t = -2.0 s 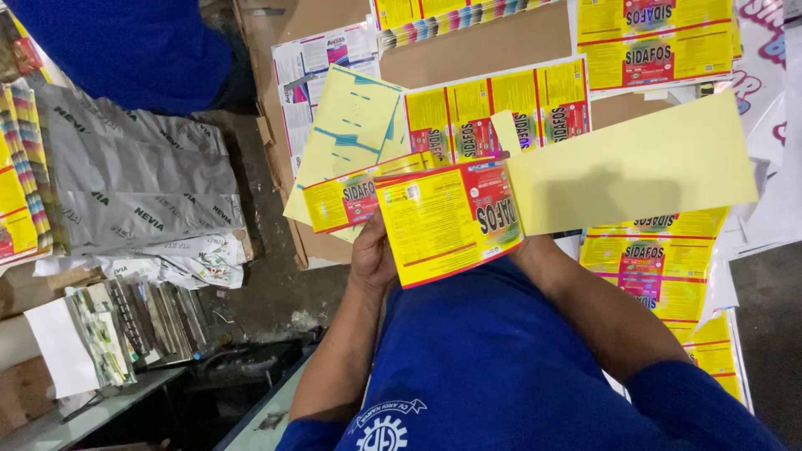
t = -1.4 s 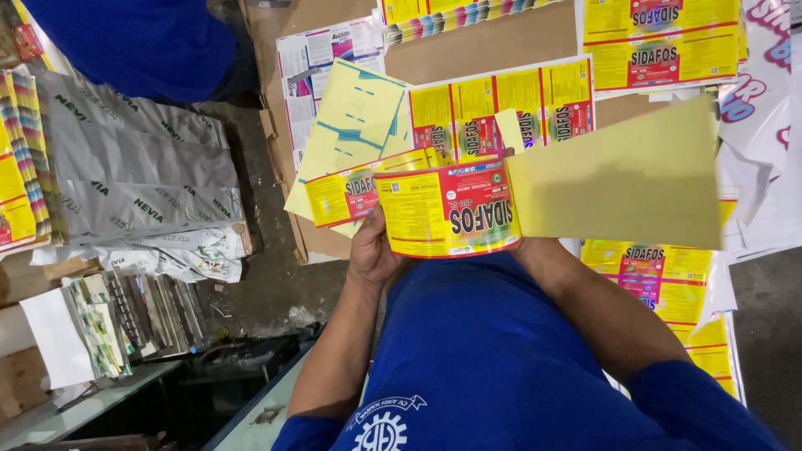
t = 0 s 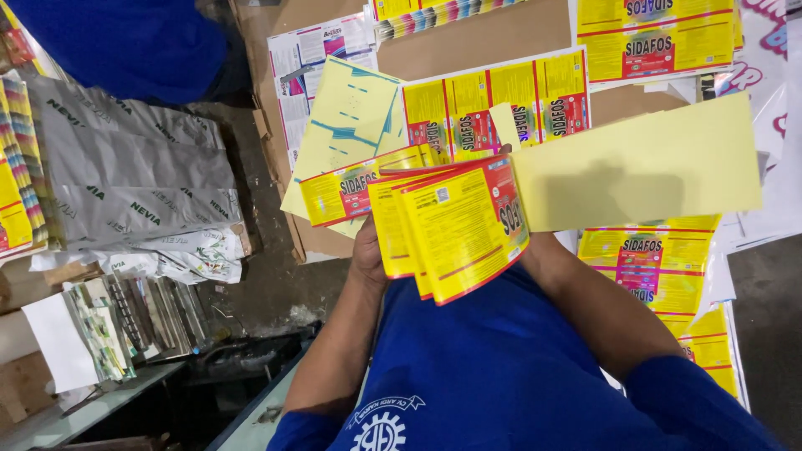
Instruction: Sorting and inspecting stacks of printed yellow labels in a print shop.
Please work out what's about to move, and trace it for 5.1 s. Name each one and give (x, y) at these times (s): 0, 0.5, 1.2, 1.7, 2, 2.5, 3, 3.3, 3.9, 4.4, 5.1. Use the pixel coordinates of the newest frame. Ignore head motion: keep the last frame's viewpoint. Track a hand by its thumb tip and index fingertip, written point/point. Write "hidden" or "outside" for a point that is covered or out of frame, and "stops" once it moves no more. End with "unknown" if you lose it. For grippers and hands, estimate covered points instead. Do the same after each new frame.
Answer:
stack of yellow SIDAFOS labels: (504, 210) (498, 208) (488, 207) (486, 191) (484, 187) (483, 200) (471, 217) (440, 213) (435, 219) (433, 226) (432, 233)
left hand: (388, 213)/(402, 191) (400, 206)/(423, 188) (377, 204)/(403, 185) (343, 197)/(416, 180) (415, 188)/(417, 186) (405, 181)/(430, 177) (413, 201)/(436, 191) (400, 209)/(422, 197) (377, 218)/(396, 205) (371, 221)/(391, 208) (371, 225)/(391, 210)
right hand: (512, 156)/(475, 154) (487, 217)/(471, 192) (516, 153)/(517, 148) (546, 129)/(563, 123) (546, 137)/(571, 135) (572, 184)/(555, 164) (559, 190)/(543, 162) (564, 180)/(539, 152) (552, 186)/(526, 163) (562, 181)/(527, 159) (557, 190)/(531, 167)

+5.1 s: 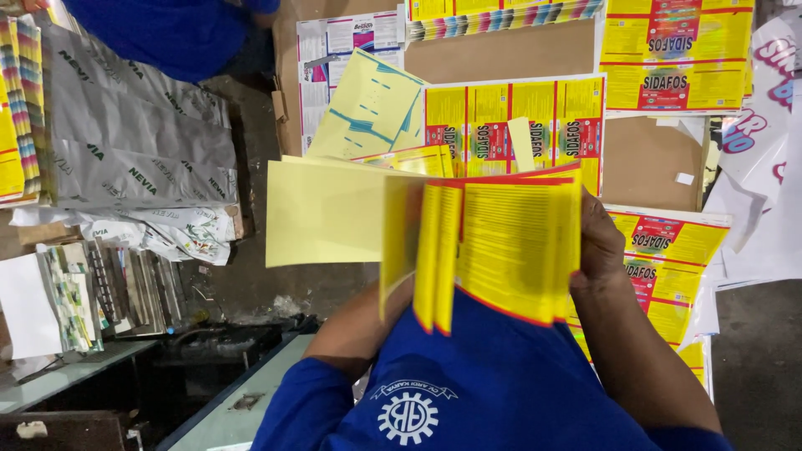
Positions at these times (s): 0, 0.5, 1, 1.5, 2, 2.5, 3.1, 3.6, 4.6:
stack of yellow SIDAFOS labels: (451, 236) (457, 228) (464, 218) (467, 217) (466, 218) (463, 224) (457, 225) (483, 239) (527, 174)
left hand: (388, 221)/(408, 210) (429, 196)/(448, 182) (446, 207)/(458, 188) (432, 197)/(454, 184) (421, 192)/(447, 183) (441, 201)/(463, 194) (433, 210)/(458, 209) (425, 225)/(425, 222) (490, 178)/(482, 174)
right hand: (586, 207)/(560, 182) (591, 207)/(546, 173) (589, 192)/(553, 176) (586, 185)/(553, 168) (581, 188)/(550, 172) (552, 198)/(529, 186) (555, 194)/(516, 181) (596, 212)/(551, 209) (572, 167)/(568, 158)

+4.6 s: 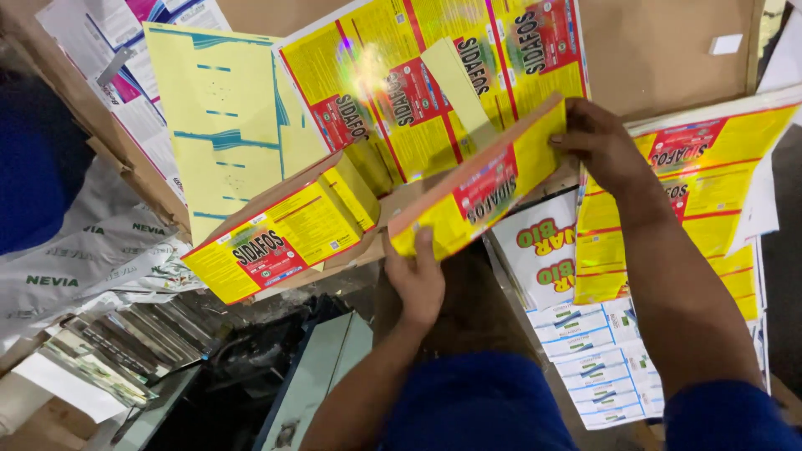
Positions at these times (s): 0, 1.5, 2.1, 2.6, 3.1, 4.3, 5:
stack of yellow SIDAFOS labels: (482, 182) (498, 290) (501, 286) (487, 300) (515, 283) (482, 104) (470, 104)
bunch of pale yellow paper strips: (461, 98) outside (677, 18) (665, 19) stops
single pale yellow and white paper band: hidden hidden hidden (506, 78) (464, 73) stops
left hand: (421, 230)/(409, 216) (437, 354)/(420, 340) (454, 348)/(441, 340) (437, 370)/(418, 354) (415, 332)/(389, 301) (418, 155)/(398, 146) (405, 137)/(385, 134)
right hand: (559, 133)/(549, 110) (641, 42)/(688, 3) (686, 53)/(695, 49) (540, 125)/(549, 118) (617, 154)/(515, 152) (554, 75)/(572, 33) (539, 87)/(561, 59)

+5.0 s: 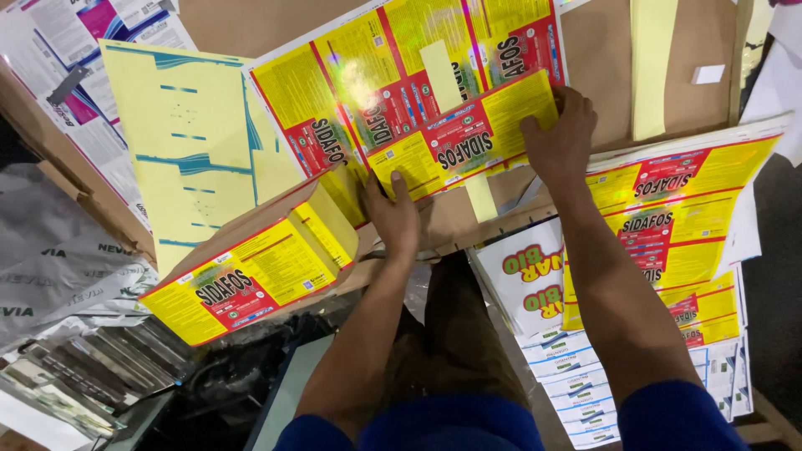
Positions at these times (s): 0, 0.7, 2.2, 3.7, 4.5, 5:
single pale yellow and white paper band: (454, 110) (454, 110) (449, 120) (452, 123) (424, 158) (409, 127)
left hand: (395, 175)/(375, 170) (459, 180)/(437, 97) (414, 77)/(403, 58) (462, 187)/(458, 177) (454, 218)/(454, 214) (434, 195)/(439, 190)
right hand: (531, 121)/(553, 93) (471, 209)/(491, 181) (483, 194)/(490, 184) (468, 185)/(467, 177) (459, 213)/(459, 207) (445, 198)/(448, 185)

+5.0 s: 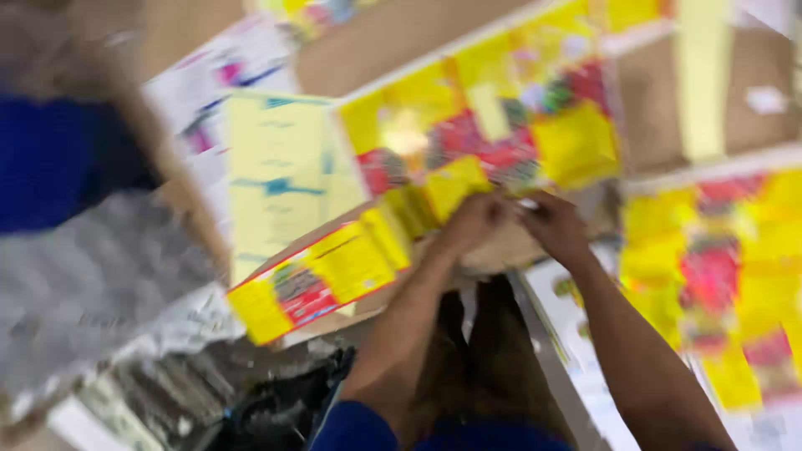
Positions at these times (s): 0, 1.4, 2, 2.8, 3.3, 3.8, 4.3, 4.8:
single pale yellow and white paper band: (496, 135) (553, 141) (543, 126) (534, 126) (524, 137) (525, 146) (536, 144) (533, 142)
small scrap of yellow backing paper: hidden hidden hidden hidden hidden (586, 234) (602, 224) (602, 224)
left hand: (507, 207)/(512, 203) (539, 203)/(535, 199) (542, 203)/(543, 197) (545, 208)/(541, 208) (546, 210)/(549, 220) (543, 215)/(545, 224) (541, 228)/(528, 226) (532, 201)/(509, 136)
right hand: (517, 210)/(520, 200) (560, 214)/(573, 201) (559, 215)/(560, 211) (570, 219)/(569, 206) (565, 230)/(564, 222) (591, 230)/(595, 226) (574, 125)/(566, 96) (535, 112)/(527, 104)

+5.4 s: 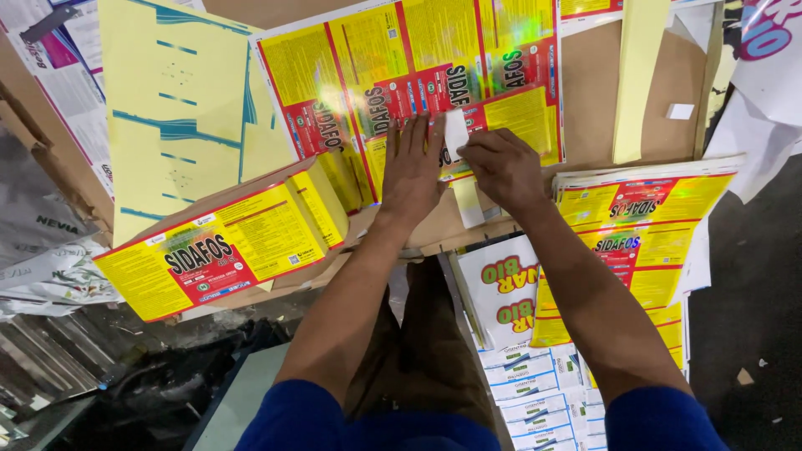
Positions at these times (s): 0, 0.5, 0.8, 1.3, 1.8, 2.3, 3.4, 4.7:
bunch of pale yellow paper strips: (639, 73) (639, 73) (639, 73) (639, 73) (639, 73) (639, 73) (639, 73) (657, 37)
single pale yellow and white paper band: (459, 140) (457, 136) (458, 139) (455, 138) (457, 137) (457, 136) (458, 139) (471, 160)
left hand: (443, 184)/(438, 116) (444, 185)/(451, 147) (446, 185)/(453, 150) (441, 179)/(452, 147) (448, 184)/(456, 151) (448, 176)/(456, 157) (458, 155)/(441, 130) (458, 246)/(461, 215)
right hand: (470, 161)/(463, 154) (480, 162)/(464, 150) (488, 196)/(471, 178) (481, 187)/(472, 173) (482, 184)/(473, 165) (476, 175)/(473, 160) (470, 157)/(478, 152) (652, 94)/(676, 88)

